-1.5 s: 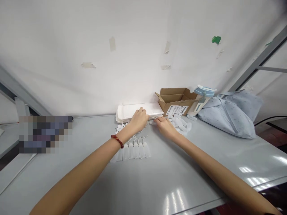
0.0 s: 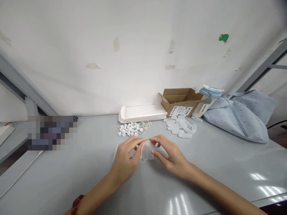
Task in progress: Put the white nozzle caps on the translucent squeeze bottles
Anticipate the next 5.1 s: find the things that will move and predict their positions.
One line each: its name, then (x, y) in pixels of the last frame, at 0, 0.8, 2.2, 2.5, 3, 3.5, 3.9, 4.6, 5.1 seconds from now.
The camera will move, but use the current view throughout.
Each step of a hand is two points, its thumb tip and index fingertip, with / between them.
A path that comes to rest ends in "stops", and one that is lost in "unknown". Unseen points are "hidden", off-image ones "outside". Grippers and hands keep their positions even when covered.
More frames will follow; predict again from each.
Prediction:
translucent squeeze bottle: (149, 145) (150, 146) (157, 150) (156, 150) (156, 151) (159, 149) (158, 148) (158, 148) (155, 150)
white nozzle cap: (143, 144) (145, 146) (154, 142) (154, 143) (153, 143) hidden hidden hidden (152, 143)
left hand: (144, 145)/(150, 143) (148, 146)/(148, 157) (155, 154)/(158, 142) (154, 154)/(158, 144) (145, 162)/(146, 142) (152, 161)/(153, 147) (154, 162)/(153, 144) (143, 159)/(139, 137) (132, 162)/(128, 138)
right hand: (154, 152)/(148, 142) (155, 150)/(147, 143) (156, 142)/(154, 148) (158, 144)/(153, 145) (158, 162)/(152, 142) (156, 163)/(150, 144) (155, 164)/(152, 143) (154, 166)/(151, 139) (147, 170)/(146, 137)

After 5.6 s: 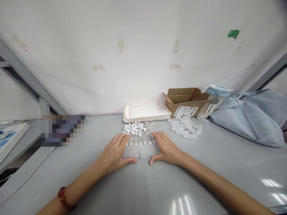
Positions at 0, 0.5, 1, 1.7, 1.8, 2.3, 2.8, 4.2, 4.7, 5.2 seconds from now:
translucent squeeze bottle: hidden hidden (177, 127) (178, 129) (178, 130) (175, 128) (165, 130) (167, 130) (169, 129) (166, 132)
white nozzle cap: hidden hidden hidden (144, 119) (144, 119) (143, 120) (161, 129) (165, 126) (166, 125) (164, 126)
left hand: (137, 160)/(132, 136) (145, 160)/(142, 137) (146, 126)/(148, 126) (146, 119)/(147, 120) (145, 118)/(146, 118) (144, 119)/(145, 120) (164, 127)/(164, 129) unknown
right hand: (148, 166)/(149, 135) (153, 165)/(151, 132) (174, 129)/(170, 125) (179, 132)/(175, 128) (180, 132)/(174, 129) (172, 129)/(169, 125) (167, 136)/(164, 130) (170, 133)/(167, 125) (170, 132)/(167, 125) (168, 134)/(165, 128)

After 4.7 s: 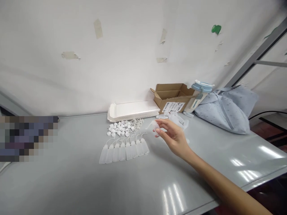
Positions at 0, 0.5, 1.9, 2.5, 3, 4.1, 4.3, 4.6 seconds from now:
translucent squeeze bottle: (157, 127) (154, 130) (154, 138) (152, 138) (151, 144) stops
white nozzle cap: (154, 122) (151, 124) (152, 130) (150, 132) (149, 138) stops
right hand: (158, 130)/(155, 122) (156, 132)/(153, 125) (155, 132)/(149, 130) (150, 138)/(149, 130) (151, 139)/(148, 137) (161, 131)/(158, 130) (176, 128)/(171, 124) (180, 132)/(173, 129)

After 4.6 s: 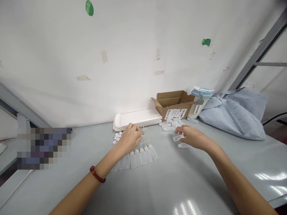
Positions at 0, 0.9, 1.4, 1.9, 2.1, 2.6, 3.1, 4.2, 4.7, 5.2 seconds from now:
translucent squeeze bottle: (178, 138) (161, 135) (154, 136) (156, 133) (154, 133) (153, 136) (154, 136) (157, 140) (157, 148) (157, 150)
white nozzle cap: (140, 133) (134, 123) (146, 132) (148, 134) (148, 133) (148, 134) (148, 132) (155, 134) (155, 142) (154, 144)
left hand: (140, 136)/(145, 135) (135, 122)/(136, 122) (149, 131)/(147, 129) (151, 132)/(151, 133) (151, 131)/(152, 133) (151, 132)/(152, 133) (152, 132)/(153, 135) (158, 148)/(159, 134) (159, 155)/(159, 143) (158, 158)/(156, 144)
right hand: (184, 139)/(176, 136) (162, 139)/(158, 135) (156, 141)/(152, 133) (158, 133)/(159, 131) (158, 133)/(158, 134) (153, 137)/(156, 136) (154, 140)/(156, 133) (157, 136)/(153, 136) (161, 145)/(158, 147) (160, 149)/(157, 146)

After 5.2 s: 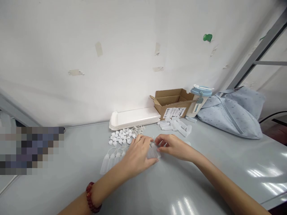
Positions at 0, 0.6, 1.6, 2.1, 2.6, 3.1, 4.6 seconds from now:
translucent squeeze bottle: (187, 144) (187, 144) (184, 147) (183, 147) (165, 133) (160, 134) (151, 139)
white nozzle cap: hidden hidden hidden (135, 134) (132, 129) (127, 124) (147, 133)
left hand: (156, 159)/(154, 144) (152, 162)/(154, 147) (136, 132)/(137, 131) (137, 136)/(137, 137) (132, 129)/(134, 132) (128, 122)/(129, 124) (146, 134)/(149, 136)
right hand: (159, 149)/(156, 146) (161, 160)/(151, 144) (166, 157)/(159, 139) (188, 151)/(182, 146) (163, 136)/(164, 135) (158, 134)/(156, 132) (152, 145)/(150, 134)

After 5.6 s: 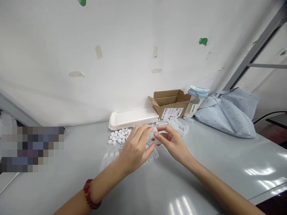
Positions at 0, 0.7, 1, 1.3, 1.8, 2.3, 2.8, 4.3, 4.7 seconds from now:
translucent squeeze bottle: (155, 134) (159, 148) (159, 151) stops
white nozzle cap: (153, 128) (156, 141) (157, 144) stops
translucent squeeze bottle: hidden hidden hidden (164, 127) (164, 127) (163, 124) (163, 118) (153, 127) (153, 128)
white nozzle cap: hidden hidden hidden hidden hidden (132, 125) (138, 124) (144, 127) (145, 127)
left hand: (153, 141)/(156, 130) (159, 152)/(159, 144) (159, 155)/(158, 149) (160, 156)/(159, 150) (131, 126)/(136, 126) (133, 125)/(135, 125) (142, 124)/(141, 124) (148, 123)/(145, 130) (148, 123)/(146, 129)
right hand: (155, 134)/(155, 132) (159, 141)/(162, 146) (158, 144)/(160, 148) (159, 144)/(159, 147) (166, 121)/(162, 122) (170, 123)/(161, 121) (167, 120)/(162, 117) (160, 127)/(159, 126) (159, 129)/(159, 128)

